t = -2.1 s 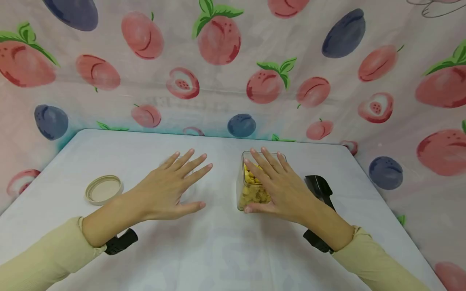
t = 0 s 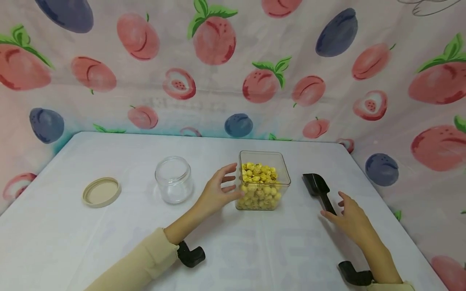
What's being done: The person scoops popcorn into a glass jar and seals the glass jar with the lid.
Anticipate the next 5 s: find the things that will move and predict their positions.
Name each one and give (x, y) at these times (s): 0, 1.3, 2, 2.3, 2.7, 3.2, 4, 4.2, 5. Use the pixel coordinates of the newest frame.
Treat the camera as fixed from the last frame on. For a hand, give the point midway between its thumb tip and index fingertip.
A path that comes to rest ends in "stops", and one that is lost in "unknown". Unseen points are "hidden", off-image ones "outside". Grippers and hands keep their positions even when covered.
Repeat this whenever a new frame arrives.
black plastic scoop: (320, 190) (324, 185) (330, 169) (326, 153) (306, 151) (293, 158) (282, 171) (283, 171) (286, 169)
right hand: (330, 201) (341, 199) (352, 163) (353, 149) (331, 142) (310, 142) (293, 156) (296, 155) (306, 157)

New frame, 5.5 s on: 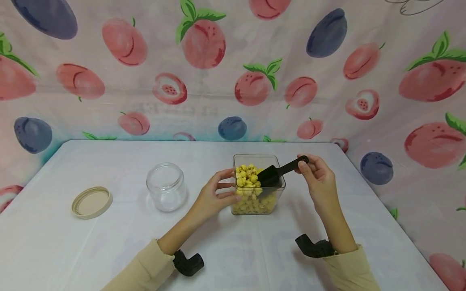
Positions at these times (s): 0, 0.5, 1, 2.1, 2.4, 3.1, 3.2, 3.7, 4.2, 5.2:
black plastic scoop: (275, 174) (273, 175) (268, 177) (268, 178) (268, 178) (266, 176) (264, 177) (267, 176) (270, 176) (271, 171)
right hand: (299, 159) (298, 163) (294, 169) (292, 175) (292, 176) (288, 176) (285, 176) (290, 176) (291, 175) (294, 172)

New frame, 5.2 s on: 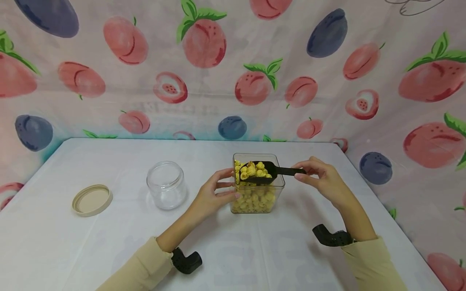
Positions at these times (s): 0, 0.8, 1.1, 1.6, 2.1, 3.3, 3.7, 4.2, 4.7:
black plastic scoop: (272, 171) (268, 164) (263, 162) (250, 158) (234, 156) (202, 157) (198, 159) (192, 162) (187, 161)
scoopful of yellow popcorn: (254, 171) (250, 162) (245, 160) (233, 156) (219, 155) (187, 159) (183, 161) (179, 164) (180, 165)
left hand: (238, 181) (234, 181) (226, 181) (190, 178) (148, 174) (157, 179) stops
right hand: (294, 172) (293, 167) (288, 164) (277, 161) (262, 158) (229, 157) (223, 157) (216, 157) (211, 156)

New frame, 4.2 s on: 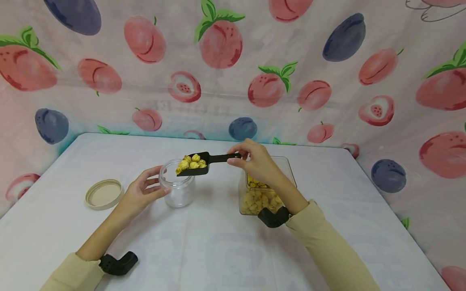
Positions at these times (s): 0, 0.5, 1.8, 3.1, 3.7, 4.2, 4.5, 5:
black plastic scoop: (205, 161) (200, 160) (197, 160) (246, 154) (271, 157) (282, 159) (284, 159) (288, 156)
scoopful of yellow popcorn: (191, 163) (191, 163) (181, 195) stops
left hand: (170, 177) (170, 177) (169, 178) (169, 177) (168, 175) (176, 169) (201, 171) (236, 175)
right hand: (229, 157) (224, 157) (220, 153) (276, 156) (302, 159) (313, 164) (314, 165) (320, 162)

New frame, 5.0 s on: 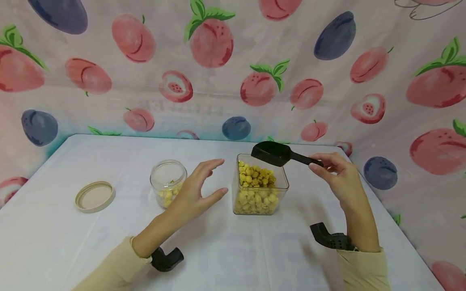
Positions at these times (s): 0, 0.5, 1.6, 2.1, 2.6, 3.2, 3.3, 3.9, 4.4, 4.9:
black plastic scoop: (280, 154) (283, 155) (288, 159) (288, 163) (286, 165) (283, 166) (281, 167) (272, 170) (273, 170) (270, 172)
left hand: (227, 175) (239, 177) unknown
right hand: (312, 161) (313, 161) (317, 164) (314, 165) (308, 164) (304, 158) (301, 158) (292, 163) stops

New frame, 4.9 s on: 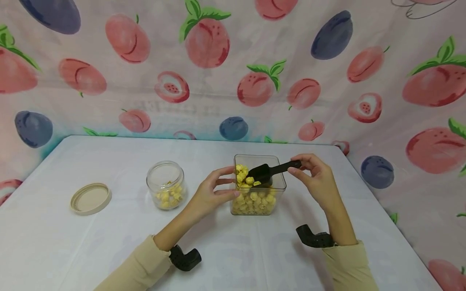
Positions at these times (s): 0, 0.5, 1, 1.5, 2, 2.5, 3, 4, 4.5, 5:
black plastic scoop: (267, 172) (272, 173) (278, 172) (272, 175) (272, 176) (268, 177) (270, 179) (265, 178) stops
right hand: (291, 164) (297, 164) (299, 155) (289, 157) (294, 161) (290, 165) (294, 171) (290, 175) (285, 177) (289, 174)

